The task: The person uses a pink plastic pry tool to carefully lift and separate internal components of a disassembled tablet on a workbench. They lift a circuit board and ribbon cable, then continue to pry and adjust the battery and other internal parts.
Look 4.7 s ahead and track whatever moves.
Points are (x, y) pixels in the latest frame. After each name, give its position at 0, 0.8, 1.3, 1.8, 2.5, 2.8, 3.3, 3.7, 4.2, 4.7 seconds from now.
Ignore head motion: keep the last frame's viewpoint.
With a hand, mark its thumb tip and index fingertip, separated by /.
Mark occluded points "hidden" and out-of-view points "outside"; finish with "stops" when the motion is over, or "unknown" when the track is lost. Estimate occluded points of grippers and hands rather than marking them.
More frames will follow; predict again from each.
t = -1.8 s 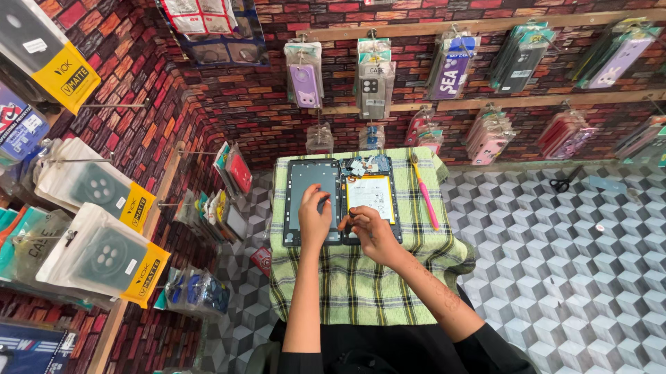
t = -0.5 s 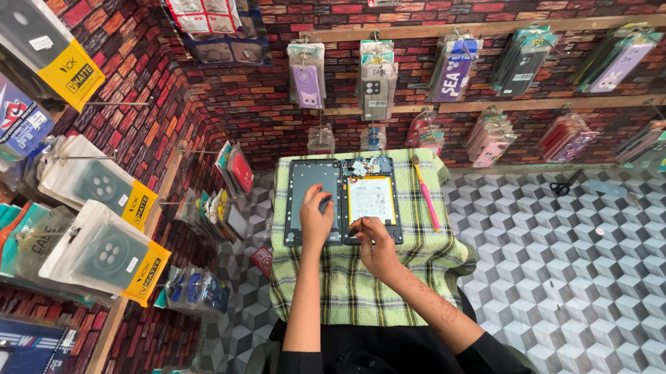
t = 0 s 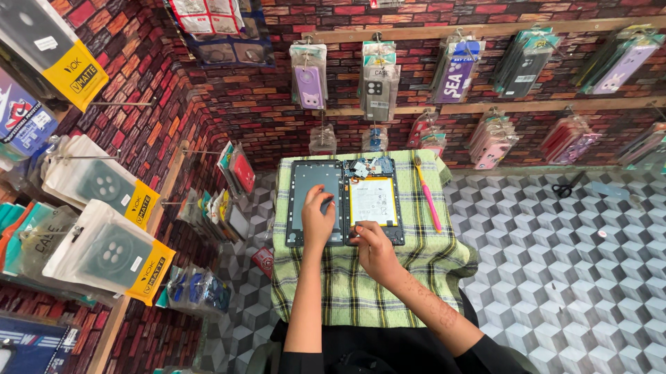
right hand: (357, 235)/(360, 226) (357, 248)/(368, 228) (351, 232)/(368, 210) (344, 246)/(348, 225) (351, 237)/(351, 220) (356, 236)/(360, 217) (354, 237)/(356, 221) (353, 238)/(356, 213) (353, 233)/(357, 208) (363, 231)/(360, 211)

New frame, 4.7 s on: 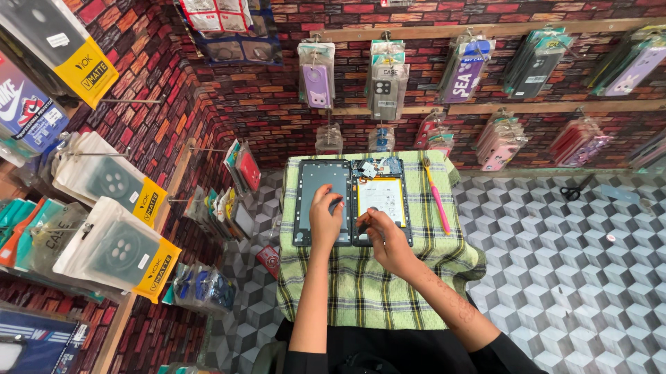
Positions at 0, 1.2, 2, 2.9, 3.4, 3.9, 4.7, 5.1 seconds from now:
small black screwdriver: (365, 224) (391, 200) (435, 200) (422, 200) stops
blue circuit board with silver shields: (377, 167) (377, 167) (377, 167) (377, 167) (386, 169) (387, 170) (395, 213) (402, 211)
left hand: (341, 204)/(339, 198) (344, 207)/(345, 205) (343, 204)/(344, 202) (347, 199)/(345, 193) (389, 171)/(367, 154) (388, 166)/(383, 162) (402, 177)/(393, 165) (397, 168)/(391, 167)
right hand: (370, 231)/(368, 210) (384, 205)/(407, 189) (428, 204)/(438, 186) (418, 230)/(418, 213) stops

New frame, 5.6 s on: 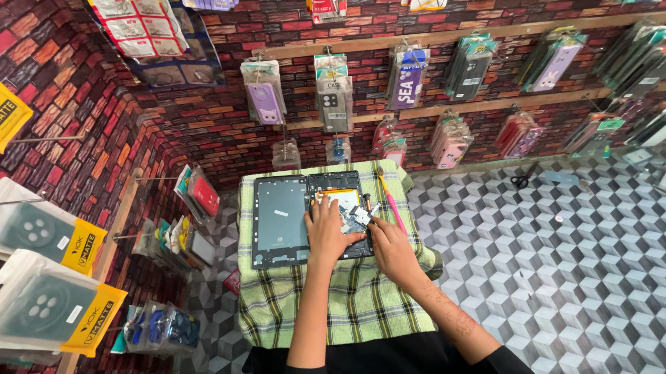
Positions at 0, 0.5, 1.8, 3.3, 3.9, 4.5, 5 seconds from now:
pink and yellow brush-like pry tool: (391, 203) (395, 200) (371, 226) (392, 222) (392, 222) (393, 223) (392, 214)
blue circuit board with silver shields: (355, 219) (352, 225) (336, 206) (341, 219) stops
left hand: (365, 237)/(334, 199) (350, 231)/(328, 195) (330, 204)/(326, 198) (333, 210)/(314, 192) (331, 211)/(314, 194) (331, 212)/(313, 193) (332, 212)/(307, 188)
right hand: (375, 239)/(371, 224) (403, 223)/(400, 206) (381, 236)/(378, 224) (406, 225)/(396, 216) (401, 222)/(395, 217) (402, 222)/(398, 217) (404, 217)/(399, 210)

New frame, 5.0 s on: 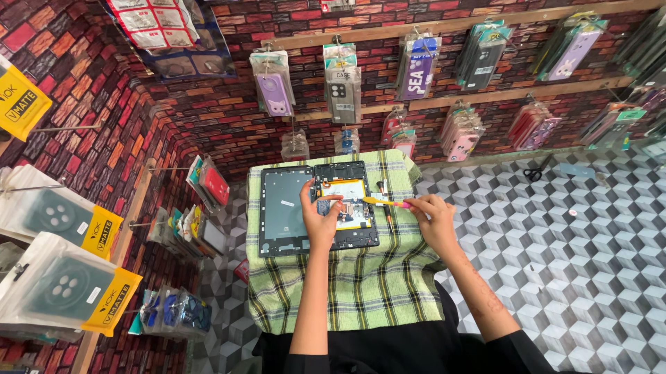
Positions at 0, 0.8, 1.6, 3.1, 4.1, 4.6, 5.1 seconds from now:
pink and yellow brush-like pry tool: (401, 205) (398, 203) (367, 222) (359, 227) (383, 223) (388, 210) (387, 211)
left hand: (340, 203)/(315, 179) (339, 202)/(314, 178) (339, 202)/(315, 182) (331, 199)/(322, 185) (331, 198)/(323, 186) (334, 199)/(322, 186) (339, 205)/(335, 194)
right hand: (413, 209)/(407, 201) (409, 214)/(406, 204) (373, 246)/(370, 226) (369, 248)/(363, 227) (390, 241)/(386, 223) (408, 222)/(393, 207) (401, 218)/(391, 208)

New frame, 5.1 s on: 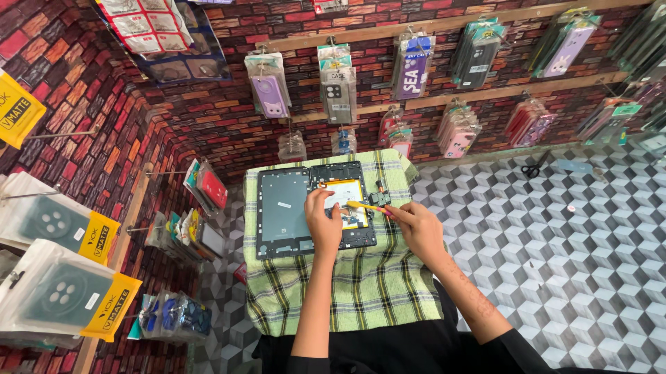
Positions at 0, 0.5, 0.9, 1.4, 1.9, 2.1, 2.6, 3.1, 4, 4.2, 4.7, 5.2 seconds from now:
left hand: (336, 205)/(332, 194) (335, 220)/(334, 215) (334, 221)/(335, 216) (335, 220)/(335, 216) (335, 221)/(336, 211) (335, 221)/(337, 212) (334, 226)/(345, 214) (335, 222)/(338, 222) (335, 220)/(333, 209) stops
right hand: (397, 217)/(388, 207) (399, 219)/(391, 212) (402, 213)/(390, 207) (408, 209)/(393, 202) (395, 209)/(386, 200) (393, 215)/(383, 205) (406, 220)/(393, 213) (410, 218)/(398, 209) (392, 220)/(381, 213) stops

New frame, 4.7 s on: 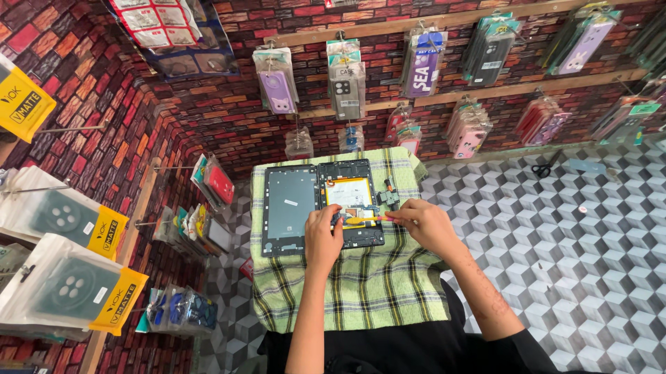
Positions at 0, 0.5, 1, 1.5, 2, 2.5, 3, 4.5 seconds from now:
pink and yellow brush-like pry tool: (384, 218) (389, 214) (377, 214) (379, 216) (396, 215) (395, 207) (395, 215) (391, 206)
right hand: (399, 221)/(388, 213) (402, 218)/(395, 210) (392, 220)/(380, 211) (395, 218)/(384, 212) (411, 218)/(402, 210) (408, 212)/(401, 203) (409, 217)/(400, 209) (403, 214)/(396, 204)

